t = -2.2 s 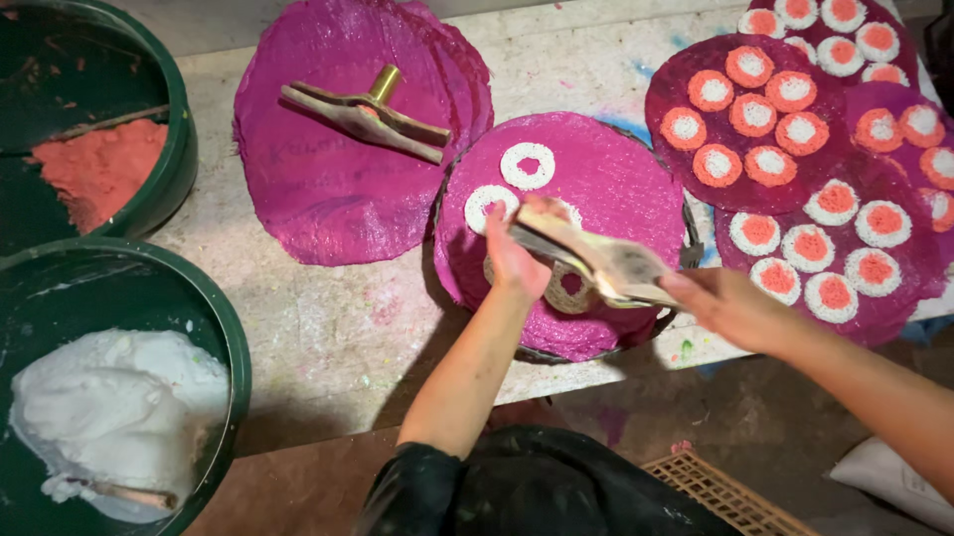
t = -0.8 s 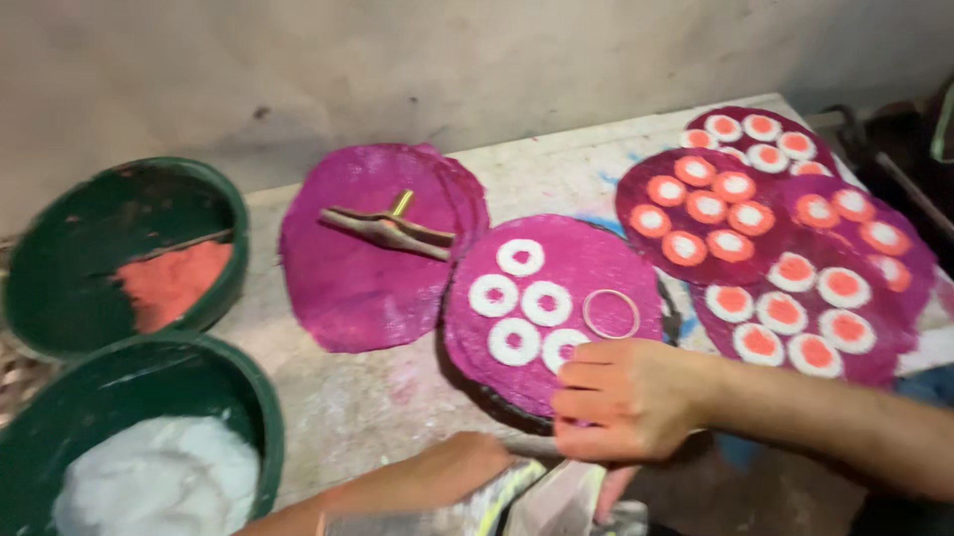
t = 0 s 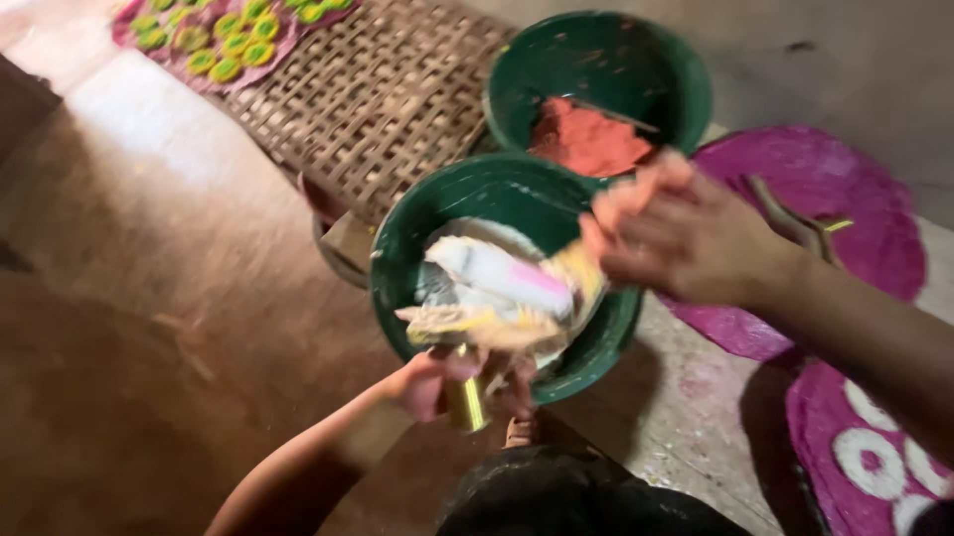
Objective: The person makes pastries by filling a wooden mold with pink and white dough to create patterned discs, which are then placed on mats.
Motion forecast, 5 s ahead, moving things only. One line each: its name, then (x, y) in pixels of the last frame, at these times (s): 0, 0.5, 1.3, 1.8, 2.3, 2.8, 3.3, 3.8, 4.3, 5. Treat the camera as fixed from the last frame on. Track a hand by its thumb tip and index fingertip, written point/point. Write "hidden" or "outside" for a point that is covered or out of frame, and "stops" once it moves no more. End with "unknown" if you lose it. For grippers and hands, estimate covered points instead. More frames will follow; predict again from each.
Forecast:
wooden dough press with brass nozzle (white dough): (489, 316) (376, 288) (388, 271) (477, 294) (460, 287) (445, 281) (422, 272) (444, 253) (436, 242) (554, 279)
wooden spatula with white dough: hidden (470, 297) (567, 342) (514, 296) (508, 289) (527, 273) (513, 244) (519, 275) (537, 299) (509, 335)
left hand: (460, 374)/(504, 355) (408, 281)/(368, 248) (411, 269)/(375, 234) (496, 316)/(482, 261) (481, 312)/(481, 282) (464, 292)/(455, 237) (438, 275)/(422, 219) (459, 266)/(450, 219) (450, 258)/(419, 202) (544, 353)/(555, 335)
right hand: (623, 240)/(598, 244) (464, 315)/(479, 309) (583, 348)/(552, 339) (549, 305)/(530, 298) (567, 304)/(534, 283) (604, 287)/(569, 271) (607, 275)/(564, 248) (577, 287)/(554, 264) (547, 315)/(529, 276) (646, 321)/(606, 262)

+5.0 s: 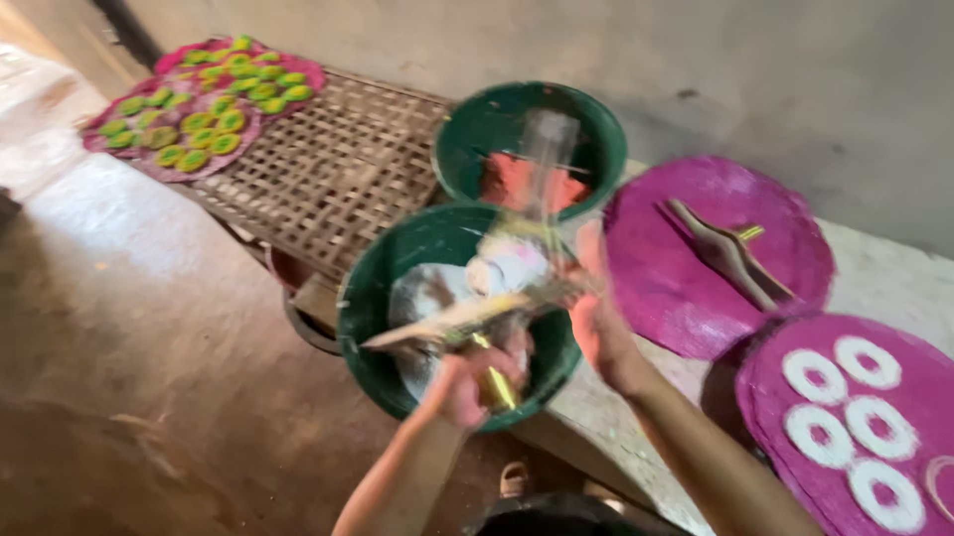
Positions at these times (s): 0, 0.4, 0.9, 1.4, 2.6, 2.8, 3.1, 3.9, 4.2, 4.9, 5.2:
wooden dough press with brass nozzle (white dough): (504, 295) (854, 523) outside outside outside outside outside outside outside outside outside
thin plastic guide ring: (942, 485) (942, 485) (942, 485) (942, 485) (942, 485) (942, 485) (942, 485) outside outside stops
wooden spatula with white dough: (474, 362) (456, 384) stops
left hand: (508, 367)/(517, 350) outside/(806, 495) outside outside outside outside outside outside outside outside outside
right hand: (582, 314)/(543, 271) outside outside outside outside outside outside outside outside outside outside

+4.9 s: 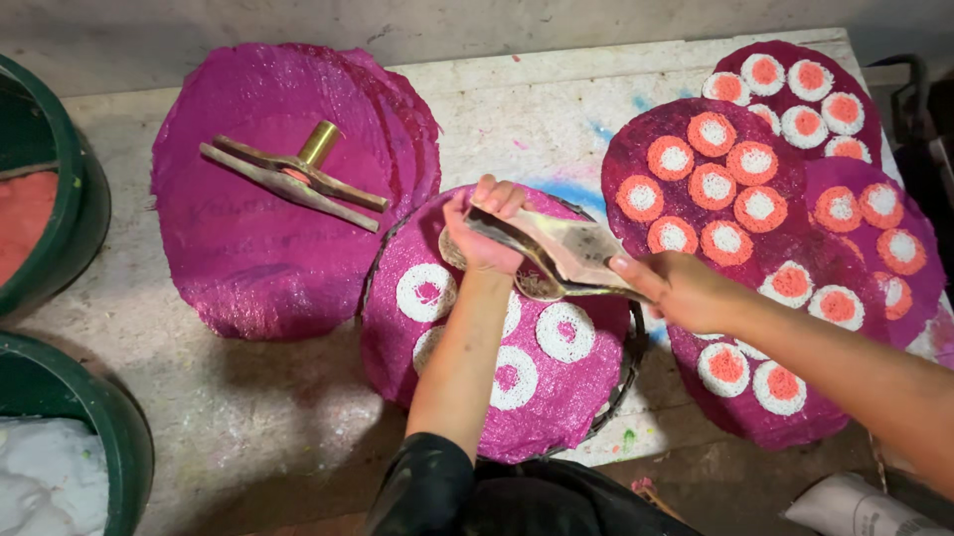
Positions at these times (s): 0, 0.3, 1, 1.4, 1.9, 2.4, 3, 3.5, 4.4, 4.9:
wooden dough press with brass nozzle (white dough): (563, 253) (559, 233) (749, 249) (814, 349) (810, 348) outside outside outside outside outside
thin plastic guide ring: (540, 277) (540, 277) (551, 266) (539, 212) (528, 208) (511, 220) stops
left hand: (458, 190)/(477, 202) (450, 166)/(470, 181) (544, 305)/(552, 220) (542, 250)/(530, 160) (521, 239)/(532, 201) outside outside outside outside outside
right hand: (616, 261)/(648, 305) (603, 247)/(610, 262) (816, 297)/(744, 318) (857, 417)/(760, 397) (837, 421)/(764, 405) outside outside outside outside outside

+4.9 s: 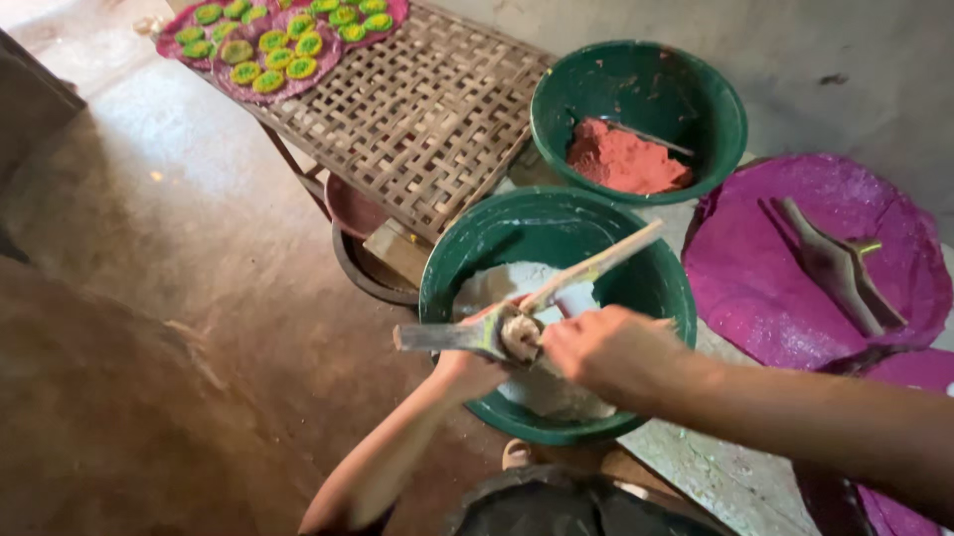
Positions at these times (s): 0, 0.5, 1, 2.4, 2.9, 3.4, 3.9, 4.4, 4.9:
wooden dough press with brass nozzle (white dough): (516, 325) (486, 263) (707, 350) outside outside outside outside outside outside
wooden spatula with white dough: (546, 342) (542, 321) hidden hidden hidden hidden hidden hidden hidden
left hand: (535, 348)/(530, 308) (484, 268)/(449, 225) (626, 420)/(654, 422) outside outside outside outside outside outside
right hand: (575, 359)/(571, 341) (567, 355)/(554, 316) (806, 365)/(764, 283) outside outside outside outside outside outside

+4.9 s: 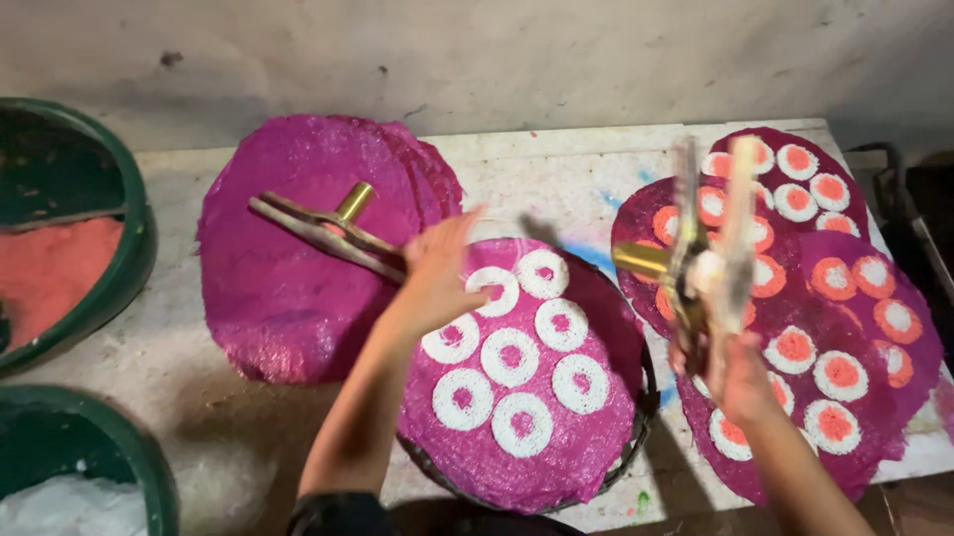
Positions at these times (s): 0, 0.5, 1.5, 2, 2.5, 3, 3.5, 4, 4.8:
wooden dough press with brass nozzle (white dough): (708, 275) (402, 170) (396, 186) stops
wooden dough press with brass nozzle (pink dough): (334, 234) (334, 234) (463, 287) (473, 286) (487, 346) (482, 337) outside outside outside
thin plastic guide ring: (465, 265) (286, 381) (267, 398) stops
wooden spatula with pink dough: (63, 219) (63, 219) (63, 219) (63, 219) (63, 219) (63, 219) (63, 219) (63, 219) (15, 210)
left hand: (497, 295)/(478, 208) (288, 420)/(218, 367) (341, 246)/(361, 267) (376, 243)/(388, 263) (385, 303)/(396, 324) (383, 301)/(393, 322) outside outside outside
right hand: (739, 334)/(681, 323) (380, 214)/(431, 201) (480, 312)/(507, 351) (479, 317)/(503, 324) (504, 384)/(518, 386) (491, 385)/(508, 379) outside outside (5, 210)/outside

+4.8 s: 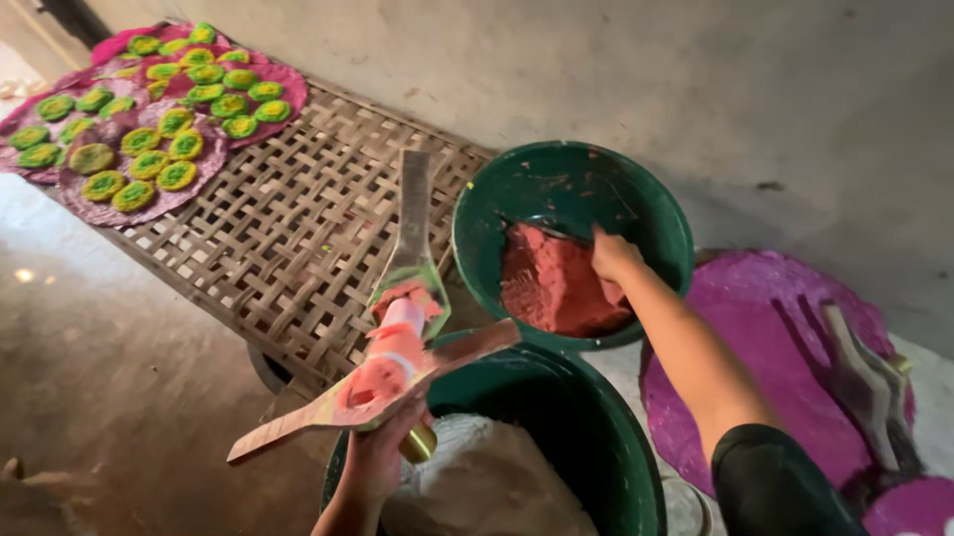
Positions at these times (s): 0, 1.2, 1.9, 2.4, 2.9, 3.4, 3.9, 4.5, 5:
wooden dough press with brass nozzle (pink dough): (385, 365) (396, 363) (482, 416) (501, 448) (531, 459) (524, 470) (530, 449) (471, 340) (411, 291)
wooden spatula with pink dough: (563, 235) (555, 319) (656, 396) (764, 483) (685, 483) (693, 509) (702, 507) (552, 454) (588, 376)
left hand: (417, 402)/(419, 388) (421, 392)/(414, 371) (504, 429)/(495, 376) (535, 490)/(528, 452) (550, 485)/(546, 426) (541, 468)/(538, 411) (552, 466)/(543, 403) (493, 362)/(477, 325) (441, 305)/(428, 285)
right hand: (601, 249)/(595, 225) (585, 336)/(565, 322) (720, 431)/(677, 418) outside/(701, 509) (608, 522)/(607, 508) outside/(593, 516) (606, 512)/(608, 496) (596, 477)/(570, 433) (615, 393)/(596, 368)

